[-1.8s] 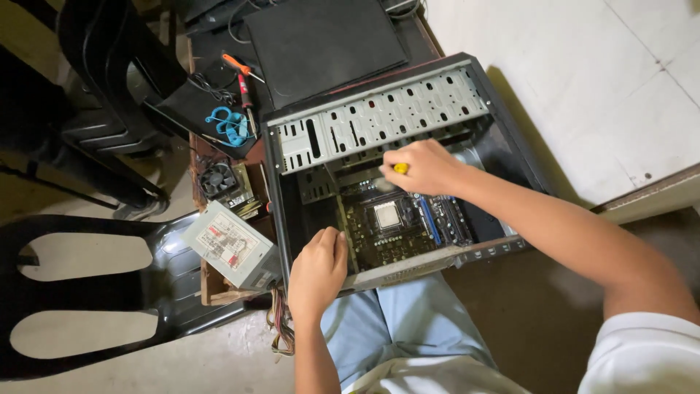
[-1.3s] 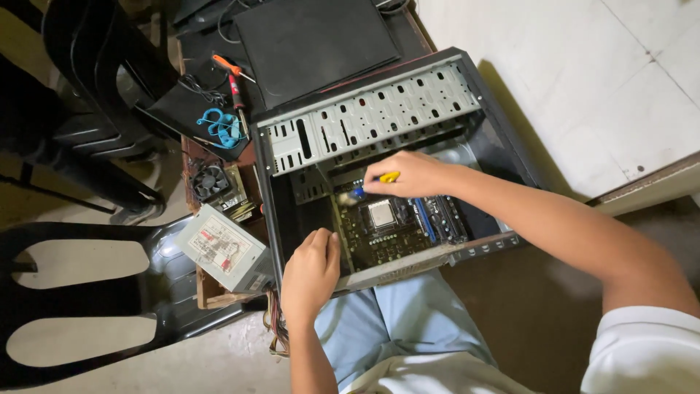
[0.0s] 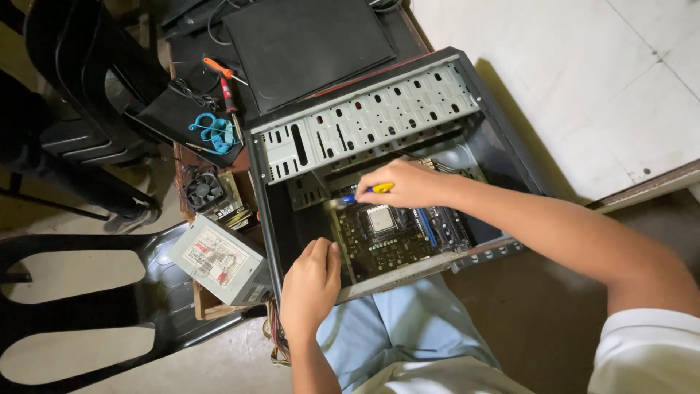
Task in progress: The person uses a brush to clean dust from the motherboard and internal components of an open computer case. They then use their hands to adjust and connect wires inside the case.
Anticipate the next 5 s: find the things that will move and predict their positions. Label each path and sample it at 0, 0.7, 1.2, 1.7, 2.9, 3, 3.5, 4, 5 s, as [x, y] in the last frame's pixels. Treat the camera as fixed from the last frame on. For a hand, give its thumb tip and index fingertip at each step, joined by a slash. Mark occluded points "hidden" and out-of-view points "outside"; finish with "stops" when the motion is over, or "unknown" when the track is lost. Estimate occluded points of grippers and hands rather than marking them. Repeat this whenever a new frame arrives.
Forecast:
paintbrush with blue and yellow handle: [359, 196] [381, 185] [356, 212] [369, 229] [376, 242] [362, 229] [369, 243] [363, 227] [365, 229]
left hand: [334, 247]/[330, 264] [328, 245]/[328, 257] [300, 262]/[305, 253] [301, 263]/[307, 256] [301, 263]/[308, 257] stops
right hand: [364, 201]/[360, 203] [384, 176]/[404, 185] [357, 221]/[352, 216] [368, 239]/[379, 237] [372, 253]/[374, 257] [361, 234]/[366, 237] [370, 253]/[370, 250] [359, 234]/[361, 237] [364, 236]/[366, 236]

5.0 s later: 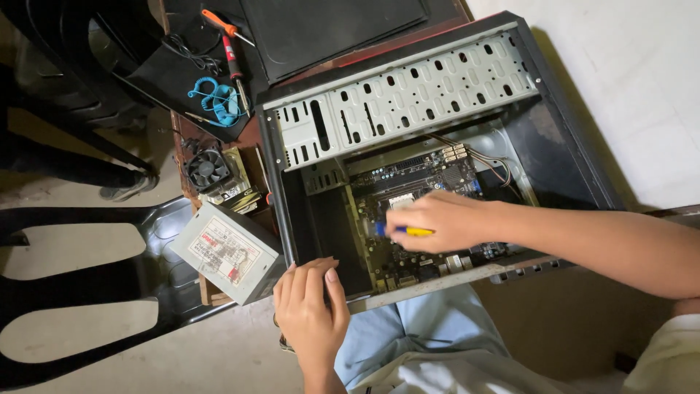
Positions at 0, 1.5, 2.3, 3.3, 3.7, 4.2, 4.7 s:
paintbrush with blue and yellow handle: [395, 229] [410, 243] [396, 231] [404, 242] [409, 257] [410, 254] [398, 229]
right hand: [395, 237]/[395, 236] [403, 254]/[415, 258] [396, 240]/[395, 235] [402, 251]/[399, 256] [407, 266]/[398, 267] [405, 264]/[400, 271] [403, 236]/[393, 236]

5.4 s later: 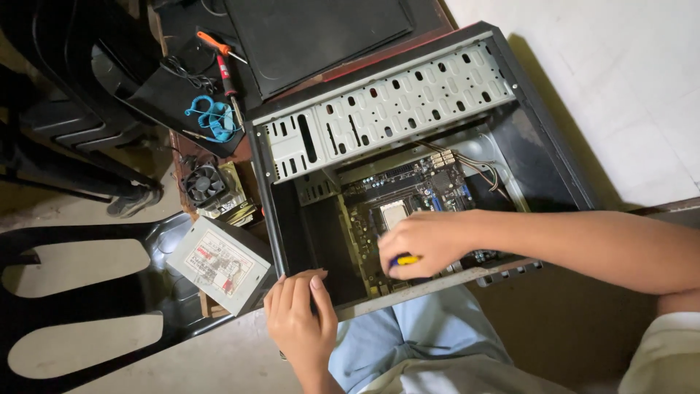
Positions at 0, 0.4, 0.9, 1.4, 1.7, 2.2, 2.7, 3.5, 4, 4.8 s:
paintbrush with blue and yellow handle: [395, 262] [382, 244] [385, 240] [387, 249] [376, 244] [385, 256] [372, 227] [386, 231] [384, 223] [404, 252]
right hand: [391, 271]/[393, 276] [391, 264]/[387, 255] [386, 255]/[386, 250] [394, 266]/[388, 260] [382, 257]/[372, 250] [385, 267]/[385, 265] [380, 243]/[374, 238] [384, 235]/[381, 241] [396, 238]/[375, 222] [403, 264]/[389, 265]

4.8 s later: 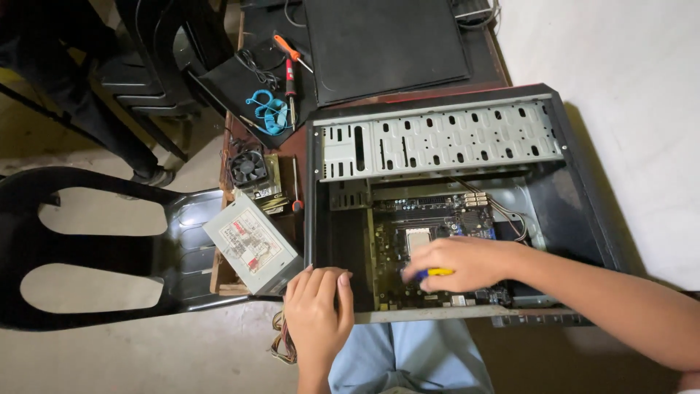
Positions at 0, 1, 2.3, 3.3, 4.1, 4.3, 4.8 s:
paintbrush with blue and yellow handle: [423, 274] [416, 258] [429, 266] [408, 246] [408, 149] [412, 149] [399, 144]
black RAM stick: hidden hidden hidden [217, 182] [160, 310] [196, 270] [419, 218]
left hand: [341, 276]/[348, 281] [340, 278]/[348, 283] [238, 211]/[234, 205] [190, 192]/[189, 189] [138, 313]/[138, 318] [171, 275]/[160, 279] [387, 208]/[389, 204]
right hand: [422, 284]/[406, 283] [415, 270]/[397, 252] [418, 255]/[430, 271] [411, 243]/[404, 254] [445, 213]/[413, 161] [458, 172]/[452, 155] [452, 200]/[462, 200]

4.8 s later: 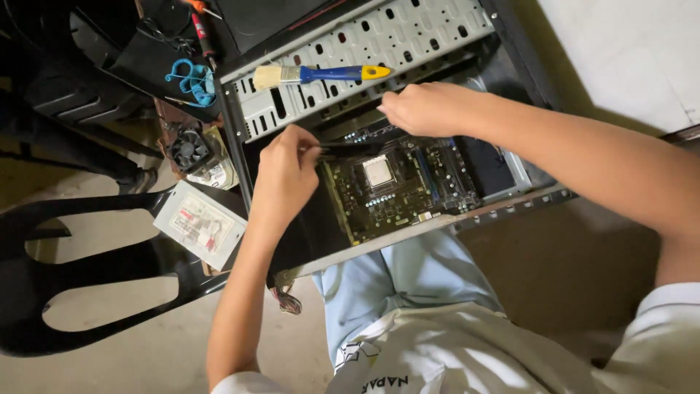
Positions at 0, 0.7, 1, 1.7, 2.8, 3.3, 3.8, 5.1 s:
black RAM stick: [350, 150] [358, 135] [358, 130] [349, 125] [361, 132] stops
left hand: [313, 150]/[314, 145] [304, 142]/[304, 140] [305, 143]/[304, 139] [310, 141]/[309, 136] [329, 160]/[323, 153] [331, 161]/[324, 152] [327, 159]/[324, 153] [325, 158]/[327, 156]
right hand: [389, 119]/[401, 115] [409, 129]/[429, 126] [404, 125]/[423, 117] [382, 118]/[389, 103] [396, 128]/[401, 119] [397, 130]/[402, 122] stops

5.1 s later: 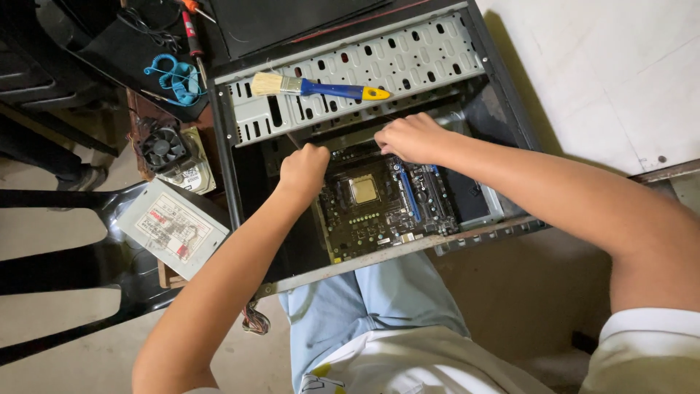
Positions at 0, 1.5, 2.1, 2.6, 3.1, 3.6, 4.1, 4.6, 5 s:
left hand: [314, 174]/[316, 172] [327, 135]/[331, 143] [322, 133]/[329, 145] [321, 149]/[327, 160] [317, 134]/[325, 140] [324, 133]/[331, 141] [323, 166]/[323, 167] [325, 165]/[324, 166] [323, 172]/[326, 172]
right hand: [386, 152]/[390, 151] [380, 154]/[390, 145] [375, 171]/[386, 149] [385, 161]/[385, 148] stops

